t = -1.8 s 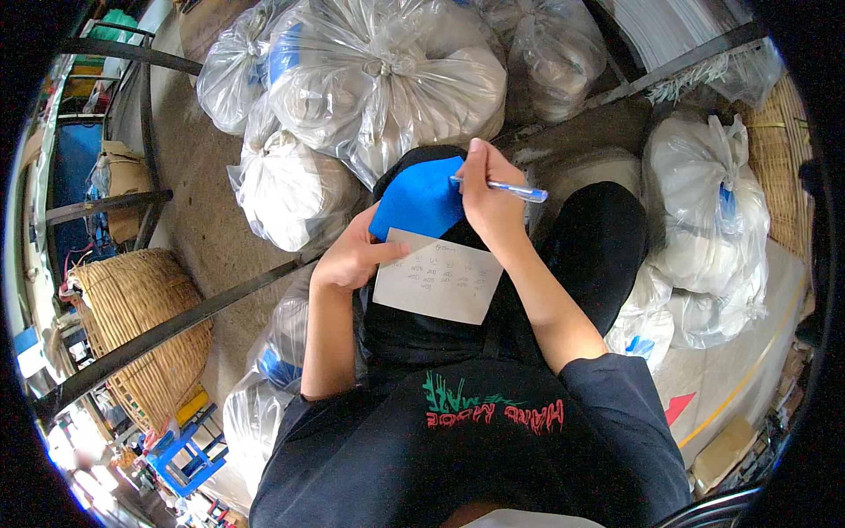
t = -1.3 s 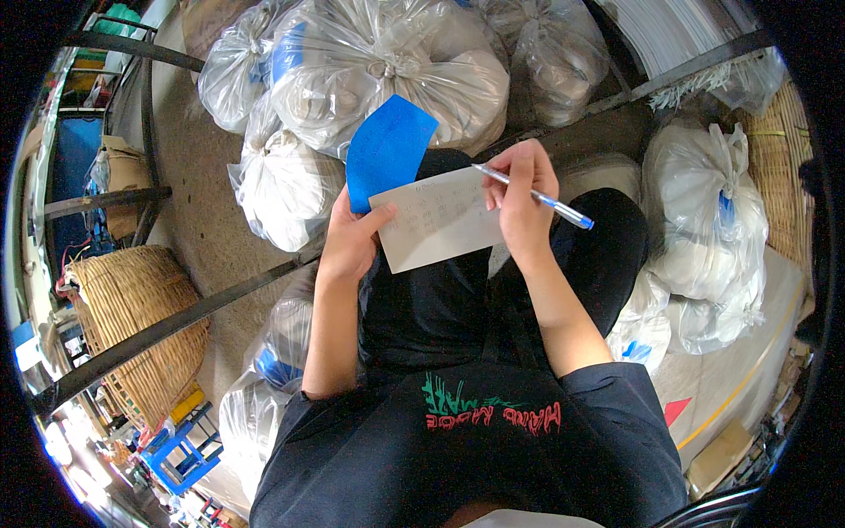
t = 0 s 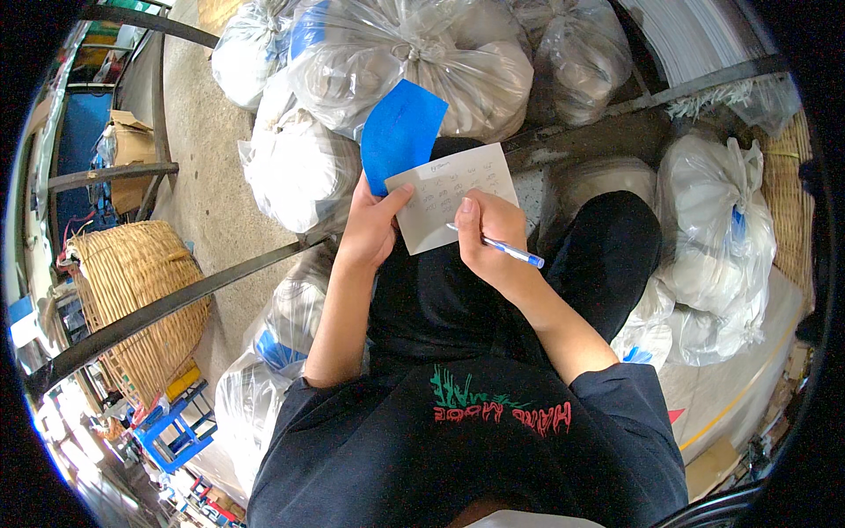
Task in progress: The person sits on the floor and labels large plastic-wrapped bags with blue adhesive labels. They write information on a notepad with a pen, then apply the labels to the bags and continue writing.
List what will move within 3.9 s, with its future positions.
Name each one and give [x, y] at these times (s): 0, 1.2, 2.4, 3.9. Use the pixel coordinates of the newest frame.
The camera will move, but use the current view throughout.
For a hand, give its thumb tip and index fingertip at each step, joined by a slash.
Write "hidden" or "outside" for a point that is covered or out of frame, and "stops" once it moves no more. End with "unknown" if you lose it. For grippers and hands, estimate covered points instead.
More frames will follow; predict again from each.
blue ballpoint pen: [498, 246] [551, 211] [538, 189] [526, 216]
white paper notepad: hidden [449, 199] [455, 196] [460, 181]
right hand: [462, 200]/[466, 219] [533, 158]/[512, 192] [501, 181]/[512, 157] [494, 173]/[489, 199]

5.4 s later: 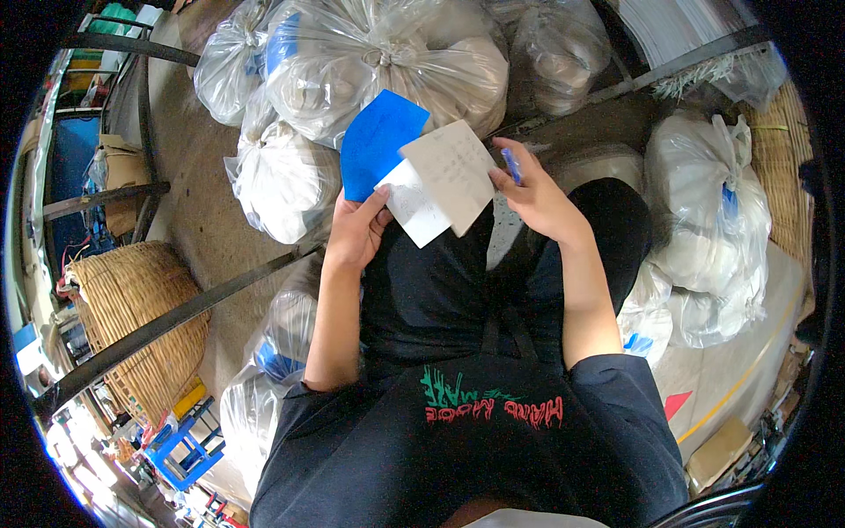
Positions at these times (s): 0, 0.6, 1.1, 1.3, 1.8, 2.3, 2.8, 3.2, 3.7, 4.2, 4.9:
blue ballpoint pen: [511, 165] [558, 156] [645, 131] [654, 132] [671, 153] [669, 153] [668, 151] [666, 150] [664, 148] stops
white paper notepad: [438, 185] [472, 166] [555, 99] [579, 85] [628, 86] [629, 86] [624, 85] [618, 86] [615, 85] [612, 86] [608, 86]
blue label: [379, 141] [387, 124] [462, 48] [485, 29] outside outside outside outside [539, 1] outside outside
left hand: [382, 187]/[378, 171] [381, 154]/[386, 138] [458, 75]/[456, 63] [482, 39]/[481, 31] outside outside outside [536, 19]/[531, 5] [538, 6]/[537, 3] outside [541, 4]/outside
right hand: [494, 169]/[495, 152] [523, 164]/[519, 150] [608, 119]/[598, 109] [624, 115]/[613, 108] [647, 128]/[646, 129] [647, 127]/[643, 124] [647, 125]/[640, 121] [642, 125]/[636, 120] [642, 124]/[634, 120] [638, 123]/[630, 119] [636, 123]/[627, 119]

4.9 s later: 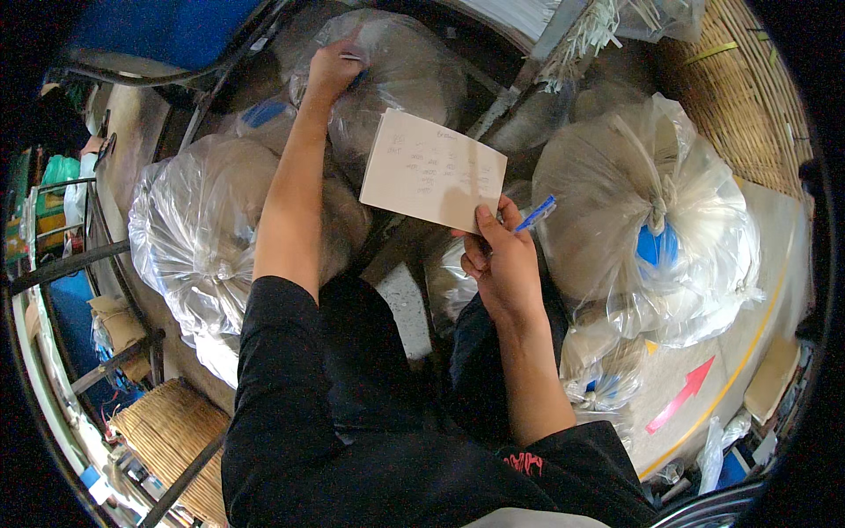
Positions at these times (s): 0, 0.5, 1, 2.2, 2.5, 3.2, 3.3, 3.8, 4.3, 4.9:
blue ballpoint pen: [532, 216] [531, 218] [532, 217] [530, 219] [530, 217] [530, 216] [529, 216] [526, 216] [528, 211] [528, 195]
blue label: [354, 61] [309, 72] [364, 68] [374, 52] [388, 52] [384, 62] [365, 87] [365, 100] [382, 95] [382, 95]
large knotted clear plastic bag of white goods: [211, 238] [211, 238] [211, 238] [211, 238] [211, 238] [211, 238] [211, 238] [211, 238] [211, 238] [235, 247]
left hand: [367, 64]/[362, 34] [343, 80]/[319, 65] [362, 71]/[360, 62] [372, 65]/[369, 51] [399, 68]/[373, 44] [399, 77]/[373, 72] [395, 78]/[375, 73] [395, 80]/[390, 81] [379, 81]/[372, 50] [244, 262]/[195, 260]

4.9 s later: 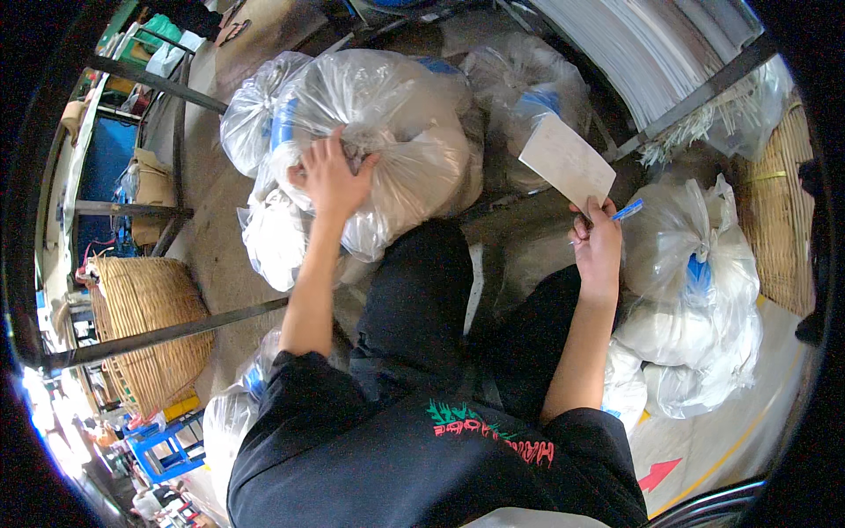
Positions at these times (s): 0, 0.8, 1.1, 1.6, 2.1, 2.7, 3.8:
blue ballpoint pen: [626, 211] [619, 206] [631, 209] [640, 221] [631, 214] [637, 222] [645, 226]
white paper notepad: [566, 161] [563, 163] [579, 153] [590, 150] [572, 155] [588, 160] [604, 149]
large knotted clear plastic bag of white goods: [376, 143] [373, 145] [383, 143] [449, 128] [445, 118] [458, 99] [522, 98]
left hand: [374, 159]/[328, 133] [377, 166]/[364, 148] [447, 236]/[451, 217] [476, 222]/[489, 199] [452, 198]/[462, 170] [417, 77]/[405, 63] [463, 55]/[467, 39]
right hand: [594, 197]/[592, 195] [588, 195]/[588, 192] [598, 190]/[599, 190] [612, 191]/[611, 187] [601, 190]/[598, 187] [609, 196]/[606, 195] [619, 194]/[616, 191]

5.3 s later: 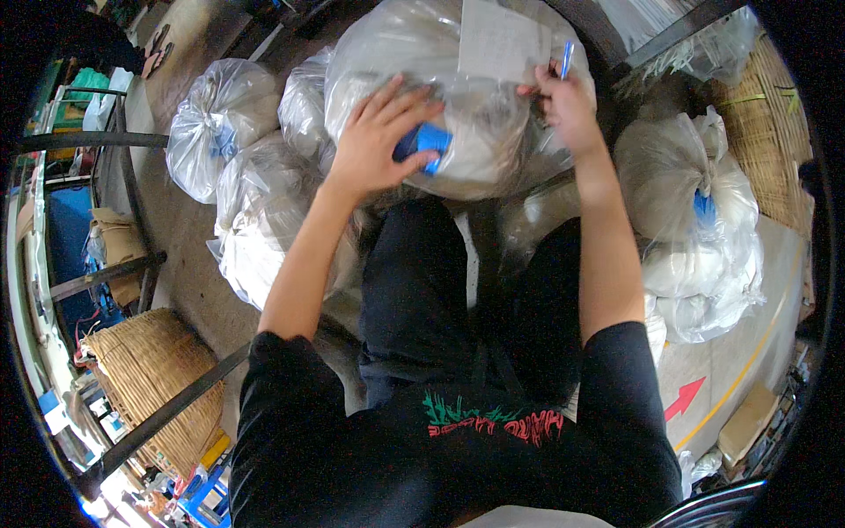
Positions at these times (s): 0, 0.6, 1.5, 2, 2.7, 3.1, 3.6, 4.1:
blue ballpoint pen: [565, 62] [579, 36] [582, 35] [589, 22] [592, 26] [590, 28] stops
white paper notepad: [504, 42] [524, 32] [531, 30] [549, 21] [546, 24] [543, 26] [540, 31] [535, 28]
left hand: [437, 163]/[437, 109] [411, 162]/[427, 91] [434, 209]/[443, 146] [475, 181]/[479, 113] [499, 185]/[473, 140] [511, 193]/[487, 145] [515, 192]/[488, 146] [500, 192]/[483, 153]
right hand: [535, 68]/[536, 72] [547, 43]/[546, 52] [556, 38]/[552, 51] [564, 29]/[563, 40] [566, 39]/[564, 45] [567, 37]/[562, 40] [568, 39]/[559, 39] [562, 42]/[556, 46]

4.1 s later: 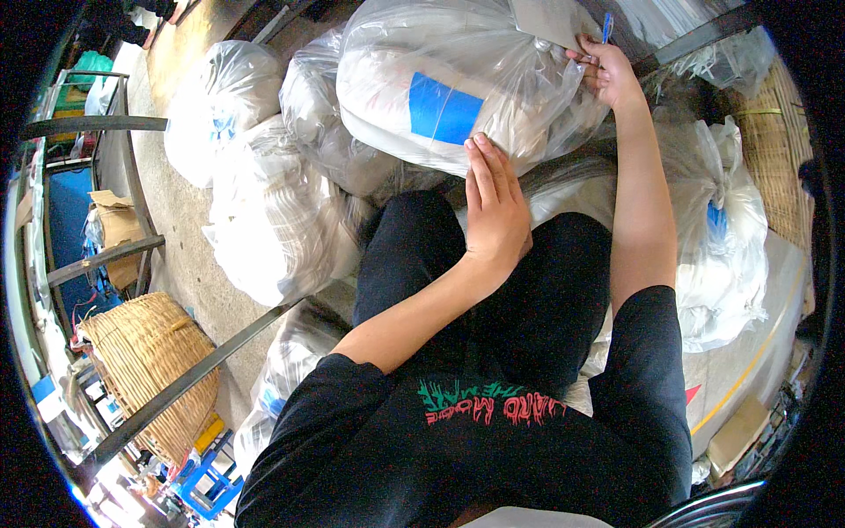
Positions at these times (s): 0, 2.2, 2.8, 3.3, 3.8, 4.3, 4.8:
blue ballpoint pen: [607, 29] [589, 443] [573, 393] [572, 388] [576, 396] [570, 389] [568, 381]
white paper notepad: [552, 18] [561, 316] [559, 305] [555, 303] [554, 307] [537, 300] [532, 309]
large knotted clear plastic bag of white goods: [471, 82] [483, 116] stops
left hand: [508, 187]/[492, 145] [505, 326]/[487, 326] [506, 316]/[491, 317] [505, 312]/[489, 313] [506, 314]/[491, 313] [495, 322]/[480, 328] [490, 330]/[478, 328]
right hand: [580, 35]/[573, 38] [578, 397]/[585, 402] [568, 337]/[559, 350] [576, 333]/[561, 344] [571, 352]/[554, 352] [523, 348]/[578, 339] [513, 363]/[575, 336]

